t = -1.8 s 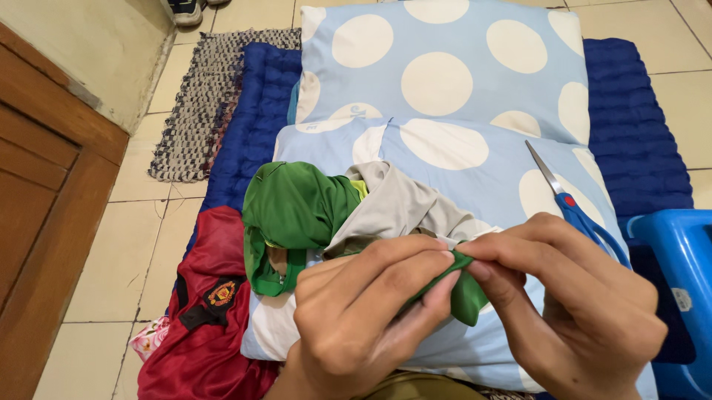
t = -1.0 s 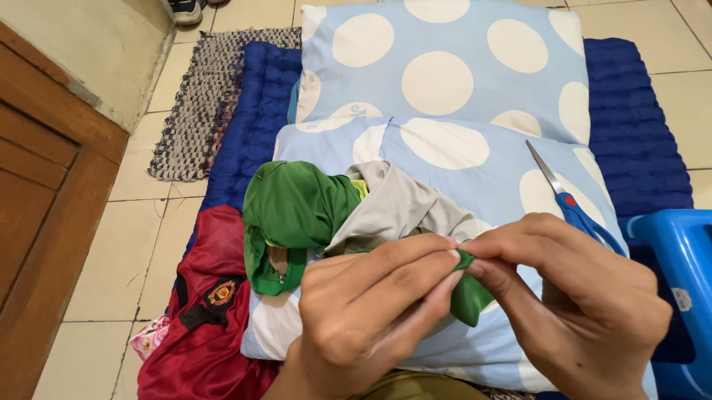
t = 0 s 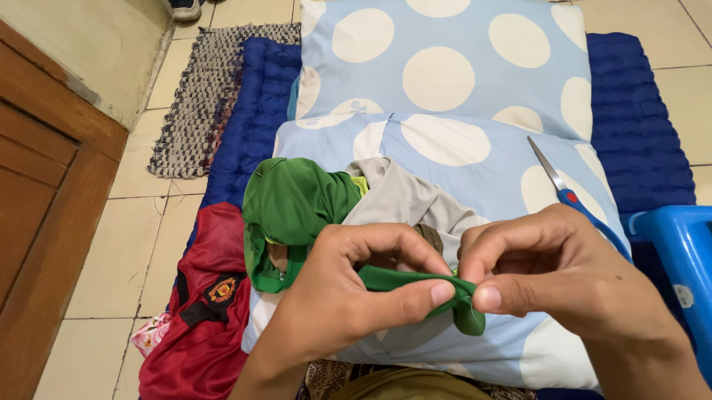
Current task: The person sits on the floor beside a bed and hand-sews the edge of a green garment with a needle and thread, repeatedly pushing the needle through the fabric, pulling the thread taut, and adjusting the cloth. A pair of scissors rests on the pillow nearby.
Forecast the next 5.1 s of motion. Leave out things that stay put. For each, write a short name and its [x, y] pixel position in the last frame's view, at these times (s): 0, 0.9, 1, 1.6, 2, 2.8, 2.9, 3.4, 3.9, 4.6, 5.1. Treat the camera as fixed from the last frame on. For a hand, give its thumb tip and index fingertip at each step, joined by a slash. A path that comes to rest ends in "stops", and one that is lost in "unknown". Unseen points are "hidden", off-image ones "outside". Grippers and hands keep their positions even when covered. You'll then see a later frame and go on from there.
sewing needle with thread: hidden hidden hidden hidden [432, 255] [452, 279] [447, 272] [462, 270] [499, 245] [434, 258] [438, 263]
left hand: [441, 296]/[439, 279] [455, 307]/[450, 294] [448, 301]/[440, 288] [419, 264]/[415, 256] [419, 272]/[414, 264] [391, 258]/[391, 251] [386, 261]/[387, 253] [397, 276]/[400, 271] [408, 271]/[408, 265] [429, 270]/[419, 262] [431, 269]/[422, 264]
right hand: [482, 296]/[482, 289] [477, 307]/[480, 280] [473, 301]/[481, 271] [477, 275]/[492, 240] [438, 287]/[447, 265] [473, 279]/[472, 300] [470, 256]/[456, 292] [470, 253]/[462, 260] [512, 230]/[512, 225] [446, 279]/[444, 249] [453, 271]/[455, 263]

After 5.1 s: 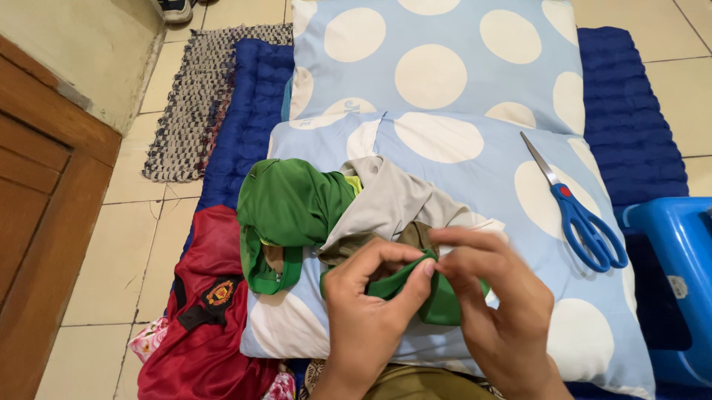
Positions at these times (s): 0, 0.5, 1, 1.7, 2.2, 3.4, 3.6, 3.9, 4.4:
sewing needle with thread: [435, 260] [438, 260] [439, 265] hidden hidden [459, 243] [475, 247] [472, 258] [466, 280]
left hand: [428, 267]/[419, 262] [425, 264]/[421, 263] [404, 254]/[398, 255] [413, 253]/[404, 254] [416, 253]/[404, 253] [396, 261]/[395, 258] [397, 266]/[394, 264] [413, 280]/[410, 275] [421, 286]/[419, 279]
right hand: [450, 268]/[451, 260] [449, 269]/[457, 265] [460, 282]/[460, 274] [505, 234]/[506, 230] [568, 239]/[561, 224] [469, 245]/[472, 241] [484, 249]/[489, 245] [481, 261]/[484, 250] [484, 292]/[483, 268]

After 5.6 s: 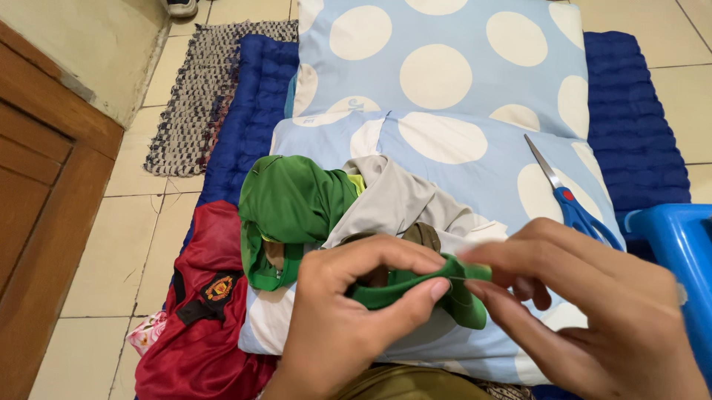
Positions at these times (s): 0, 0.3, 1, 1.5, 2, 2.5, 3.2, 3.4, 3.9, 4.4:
sewing needle with thread: [462, 279] hidden hidden hidden [472, 290] [471, 295] [471, 304] [470, 304] [471, 305] hidden
left hand: [437, 289]/[431, 275] [447, 281]/[434, 264] [440, 289]/[441, 267] [434, 288]/[435, 265] [405, 290]/[401, 281] [438, 300]/[440, 286] [435, 297]/[436, 287] [437, 301]/[433, 289] [444, 310]/[436, 295] [450, 308]/[440, 295]
right hand: [482, 291]/[473, 249] [477, 277]/[462, 245] [477, 265]/[486, 241] [484, 281]/[478, 252] [487, 288]/[482, 280] [484, 296]/[474, 285] [488, 305]/[474, 305] [486, 306]/[475, 307] [484, 305]/[477, 306] [473, 303]/[465, 281]

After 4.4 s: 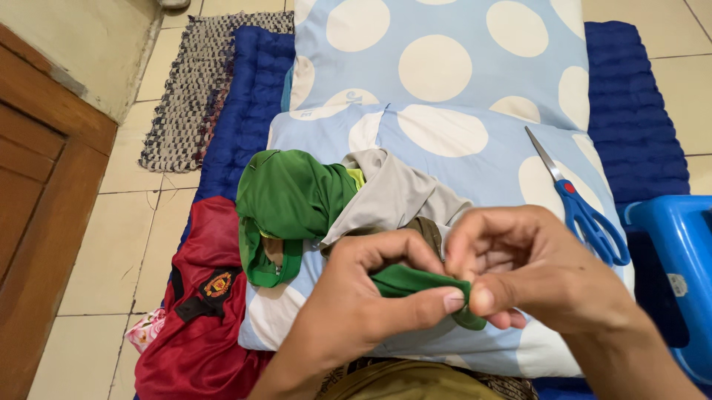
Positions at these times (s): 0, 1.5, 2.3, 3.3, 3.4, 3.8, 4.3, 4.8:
green and grey garment: [359, 217] [360, 216] [362, 213] [376, 180] [373, 180] [369, 192] [364, 193] [363, 208]
sewing needle with thread: hidden hidden [453, 271] [459, 247] [459, 245] [461, 237] [484, 231] [458, 264]
left hand: [452, 303]/[442, 290] [410, 253]/[403, 254] [401, 242]/[395, 243] [404, 215]/[401, 211] [396, 218]/[396, 214] [415, 246]/[417, 236] [422, 251]/[419, 242] [431, 274]/[431, 258]
right hand: [475, 297]/[466, 275] [476, 284]/[490, 280] [477, 261]/[474, 266] [595, 289]/[595, 307] [544, 296]/[544, 306] [478, 238]/[476, 236] [493, 233]/[495, 229] [474, 275]/[477, 255]

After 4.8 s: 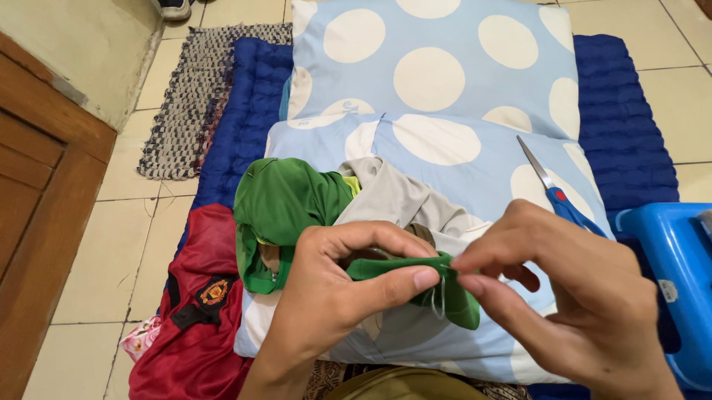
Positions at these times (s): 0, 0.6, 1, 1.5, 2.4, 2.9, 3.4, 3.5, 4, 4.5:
sewing needle with thread: [451, 270] [453, 278] [453, 276] [445, 253] [454, 279] [459, 293] [467, 308] [467, 308] [467, 316] [469, 321]
left hand: [424, 280]/[425, 264] [430, 282]/[435, 265] [434, 281]/[436, 263] [427, 273]/[426, 244] [422, 280]/[423, 254] [427, 291]/[426, 282] [435, 304]/[436, 292] [436, 306]/[436, 294] [432, 314]/[427, 302] [434, 323]/[431, 308]
right hand: [467, 281]/[469, 261] [476, 287]/[474, 266] [480, 287]/[471, 257] [459, 264]/[440, 211] [464, 270]/[457, 252] [474, 294]/[467, 289] [483, 312]/[473, 305] [487, 311]/[473, 313] [485, 317]/[466, 315] [488, 327]/[469, 321]

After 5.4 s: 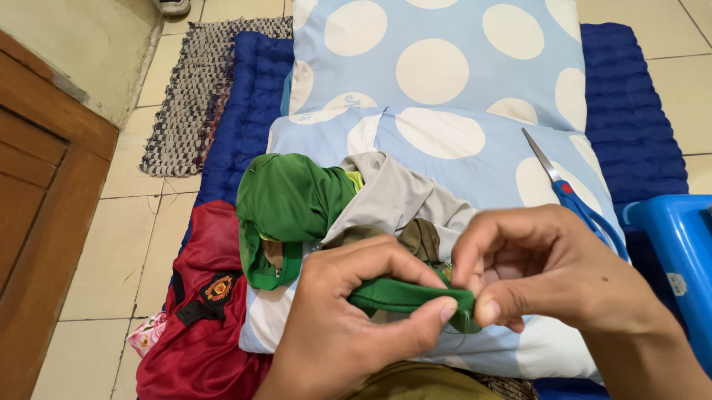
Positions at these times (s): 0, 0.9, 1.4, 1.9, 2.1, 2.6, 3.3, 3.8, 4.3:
green and grey garment: [359, 218] [361, 218] [360, 220] [360, 218] [361, 217] [362, 217] [367, 201] [363, 208] [363, 216]
sewing needle with thread: hidden [439, 265] [435, 278] [419, 266] [439, 257] [442, 240] [447, 220] [443, 241] [466, 228]
left hand: [443, 314]/[431, 294] [434, 269]/[420, 258] [403, 245]/[398, 246] [394, 240]/[392, 240] [395, 240]/[392, 240] [402, 243]/[393, 242] [399, 244]/[397, 241] [382, 255]/[383, 249] [404, 265]/[394, 250]
right hand: [478, 310]/[469, 284] [456, 285]/[450, 262] [463, 276]/[463, 269] [436, 273]/[432, 274] [460, 249]/[458, 258] [558, 205]/[544, 198] [461, 217]/[465, 221] [450, 244]/[456, 240] [472, 230]/[480, 225]

